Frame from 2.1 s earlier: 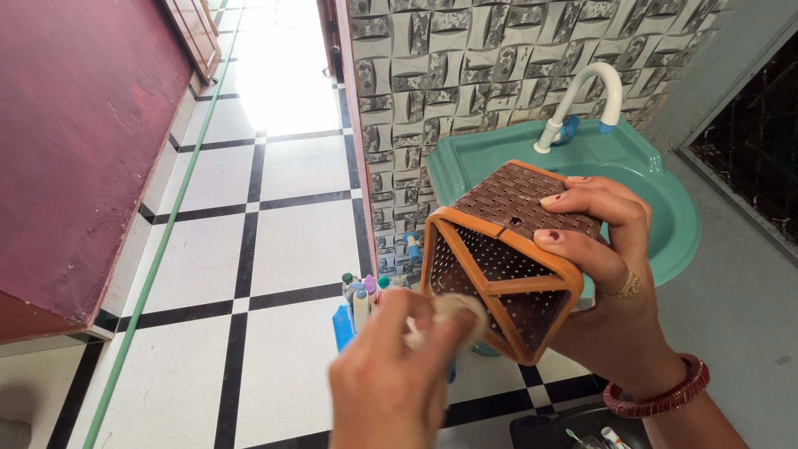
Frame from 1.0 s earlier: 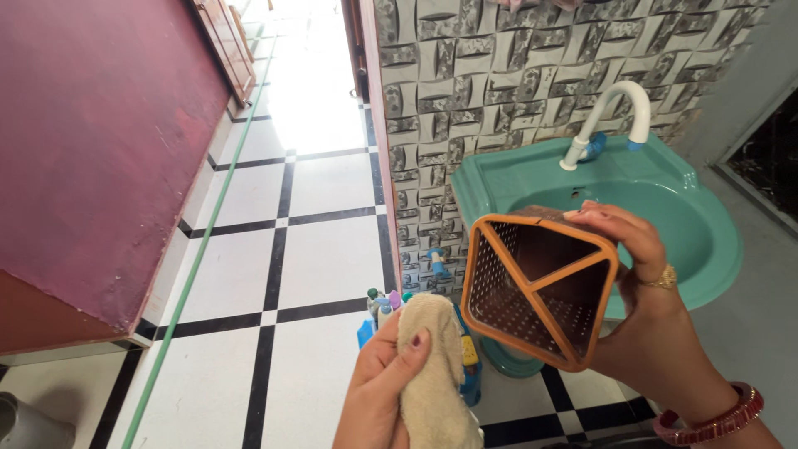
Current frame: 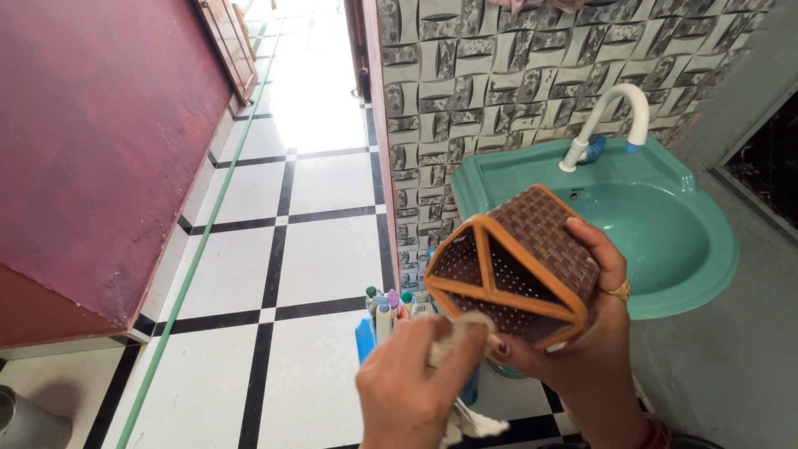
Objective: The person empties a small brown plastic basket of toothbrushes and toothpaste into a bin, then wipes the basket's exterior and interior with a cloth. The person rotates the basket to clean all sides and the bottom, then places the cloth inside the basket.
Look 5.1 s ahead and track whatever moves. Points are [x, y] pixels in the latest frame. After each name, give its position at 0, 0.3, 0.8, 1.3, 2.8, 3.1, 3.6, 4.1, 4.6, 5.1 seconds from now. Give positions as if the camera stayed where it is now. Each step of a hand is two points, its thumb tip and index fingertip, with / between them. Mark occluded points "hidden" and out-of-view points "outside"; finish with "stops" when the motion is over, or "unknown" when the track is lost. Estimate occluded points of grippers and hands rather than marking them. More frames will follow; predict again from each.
brown plastic basket with orange rim: [514, 268] [524, 261] [514, 269] [504, 261] [536, 258] [557, 238] [580, 237] [582, 239] [571, 239] [589, 240]
beige cloth: [461, 368] [430, 377] [453, 355] [456, 353] [426, 312] [518, 316] [504, 313] [505, 320] [478, 323] [503, 324]
left hand: [469, 340]/[472, 323] [500, 346]/[500, 337] [463, 337]/[466, 320] [448, 298]/[437, 281] [422, 327]/[419, 280] [519, 345]/[518, 307] [501, 320]/[510, 288] [492, 334]/[522, 300] [465, 343]/[517, 305] [493, 342]/[548, 305]
right hand: [495, 339]/[571, 219] [506, 322]/[575, 208] [506, 333]/[574, 207] [510, 328]/[580, 205] [554, 294]/[569, 235] [555, 300]/[538, 272] [556, 317]/[557, 288] [562, 315]/[556, 284] [571, 314]/[565, 274] [594, 316]/[578, 268]

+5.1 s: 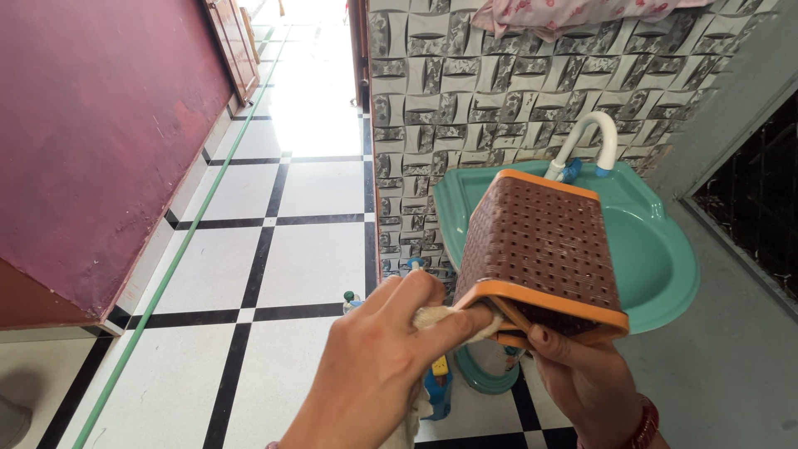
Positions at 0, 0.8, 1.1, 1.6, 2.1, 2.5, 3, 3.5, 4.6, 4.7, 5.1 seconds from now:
brown plastic basket with orange rim: [542, 256] [636, 207] [590, 230] [566, 228] [553, 239] [535, 225] [546, 230] [527, 222] [527, 242] [533, 241] [567, 236]
beige cloth: [446, 327] [490, 353] [485, 348] [568, 321] [557, 319] [548, 352] [478, 340] [484, 307] [457, 371] [466, 375] [510, 419]
left hand: [437, 344]/[486, 311] [469, 364]/[497, 348] [464, 340]/[478, 301] [568, 342]/[585, 297] [532, 342]/[558, 309] [538, 306]/[528, 263] [470, 322]/[470, 295] [486, 336]/[488, 285] [519, 347]/[435, 256] [534, 364]/[446, 260] [553, 388]/[457, 280]
right hand: [542, 327]/[532, 282] [645, 277]/[635, 225] [611, 292]/[586, 237] [586, 297]/[558, 246] [575, 297]/[547, 251] [535, 297]/[531, 257] [552, 281]/[563, 218] [536, 274]/[563, 198] [556, 317]/[509, 257] [548, 343]/[504, 274] [551, 361]/[527, 275]

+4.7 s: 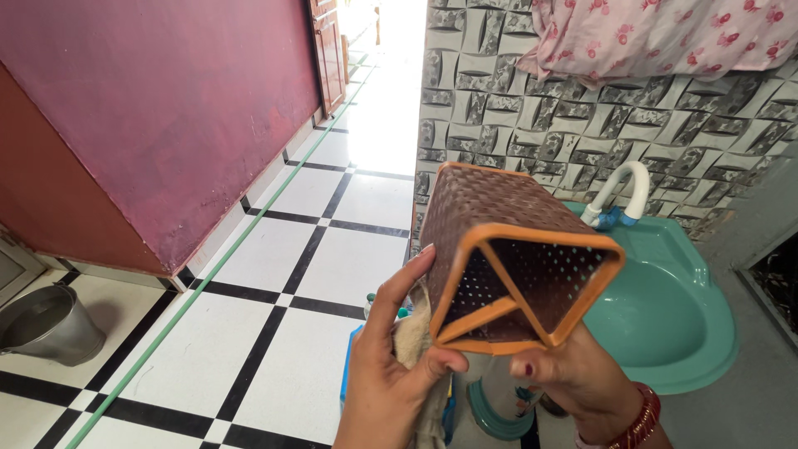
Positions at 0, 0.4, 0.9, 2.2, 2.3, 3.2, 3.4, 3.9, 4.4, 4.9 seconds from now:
brown plastic basket with orange rim: [515, 257] [545, 257] [543, 253] [457, 312] [452, 314] [472, 303] [476, 301] [465, 292] [443, 298] [442, 326]
beige cloth: [416, 349] [441, 392] [454, 418] [437, 384] [433, 384] [454, 274] [449, 249] [440, 268] [421, 253] [440, 277]
left hand: [470, 348]/[429, 255] [483, 373]/[428, 270] [477, 356]/[423, 276] [461, 320]/[381, 241] [458, 332]/[385, 219] [486, 303]/[465, 256] [468, 298]/[482, 248] [398, 295]/[417, 240] [390, 262]/[413, 240] [421, 287]/[431, 264]
right hand: [517, 356]/[499, 291] [516, 374]/[519, 295] [508, 370]/[513, 296] [446, 384]/[472, 252] [444, 382]/[475, 252] [444, 335]/[461, 238] [452, 335]/[500, 219] [436, 346]/[486, 224] [431, 359]/[494, 244] [457, 307]/[486, 261]

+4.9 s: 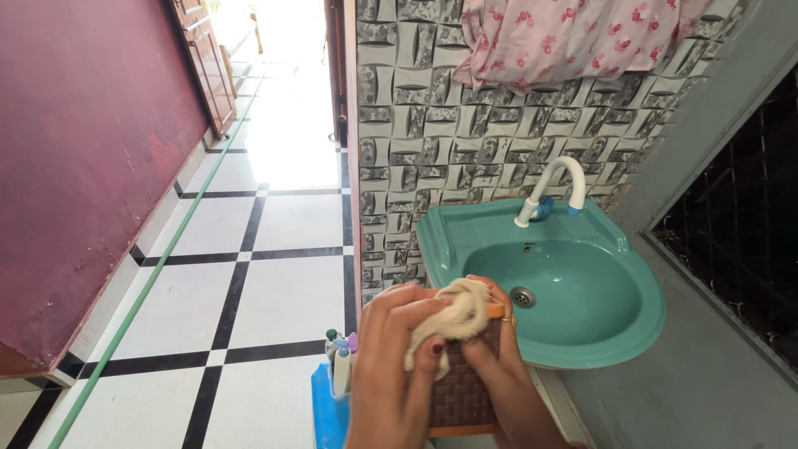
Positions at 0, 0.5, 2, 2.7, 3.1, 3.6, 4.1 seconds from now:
brown plastic basket with orange rim: [459, 364] [455, 372] [509, 371] [527, 295] [508, 307] [580, 315] [527, 347]
beige cloth: [454, 317] [405, 306] [496, 312] [476, 375] [526, 368] [486, 388] [581, 338]
left hand: [439, 333]/[439, 304] [386, 306]/[387, 293] [480, 340]/[491, 309] [470, 405]/[486, 373] [515, 399]/[531, 363] [468, 413]/[469, 386] [548, 366]/[573, 337]
right hand: [467, 340]/[473, 282] [493, 317]/[454, 282] [549, 310]/[477, 284] [569, 290]/[500, 278] [556, 304]/[498, 298] [621, 305]/[541, 268] [596, 337]/[550, 311]

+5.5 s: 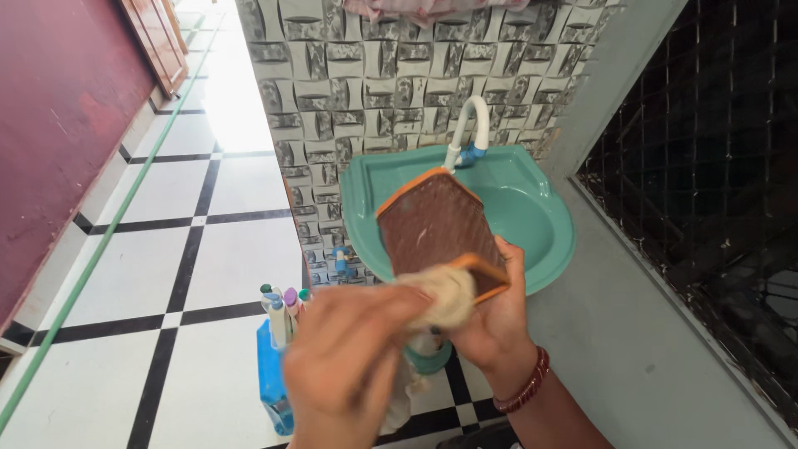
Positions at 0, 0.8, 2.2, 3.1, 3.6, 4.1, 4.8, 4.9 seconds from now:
brown plastic basket with orange rim: [440, 239] [406, 264] [495, 292] [405, 230] [491, 272] [491, 265] [452, 315] [438, 307]
beige cloth: [434, 302] [432, 276] [342, 342] [384, 287] [276, 311] [314, 305] [348, 310] [340, 294]
left hand: [410, 332]/[427, 298] [409, 319]/[414, 291] [285, 277]/[324, 286] [396, 303]/[370, 293] [251, 299]/[182, 222] [308, 329]/[244, 295] [296, 264]/[300, 272] [298, 269]/[300, 271]
right hand: [500, 243]/[428, 245] [462, 257]/[409, 245] [540, 243]/[479, 225] [450, 268]/[397, 268] [513, 257]/[428, 237] [521, 241]/[481, 222] [482, 252]/[429, 235] [486, 251]/[435, 237]

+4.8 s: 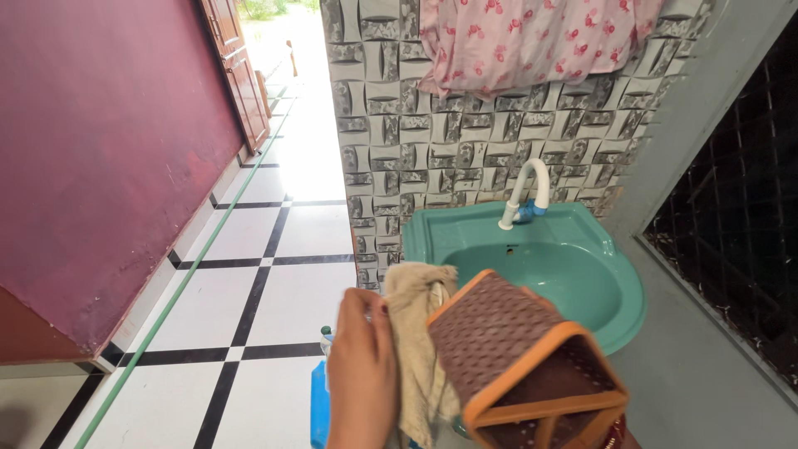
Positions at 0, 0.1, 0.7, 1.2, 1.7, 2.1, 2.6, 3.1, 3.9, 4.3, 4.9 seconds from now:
brown plastic basket with orange rim: [521, 362] [507, 353] [535, 315] [504, 269] [493, 272] [436, 317] [444, 317] [449, 324] [444, 330] [453, 314] [447, 357]
beige cloth: [420, 347] [413, 331] [398, 366] [457, 336] [442, 341] [409, 413] [408, 352] [392, 392] [390, 374] [367, 403] [400, 444]
left hand: [378, 299]/[379, 307] [380, 304]/[378, 306] [357, 343]/[384, 322] [429, 370]/[437, 301] [423, 325]/[412, 309] [395, 292]/[358, 235] [416, 392]/[383, 314] [394, 372]/[371, 331] [385, 372]/[345, 386] [346, 339]/[372, 328] [387, 398]/[356, 394]
right hand: [553, 304]/[500, 283] [556, 304]/[505, 286] [555, 255]/[522, 258] [560, 228]/[529, 217] [544, 233]/[512, 213] [473, 290]/[459, 274] [485, 294]/[459, 292] [481, 288]/[464, 271] [481, 293]/[464, 271] [492, 329]/[495, 250] [472, 339]/[443, 274]

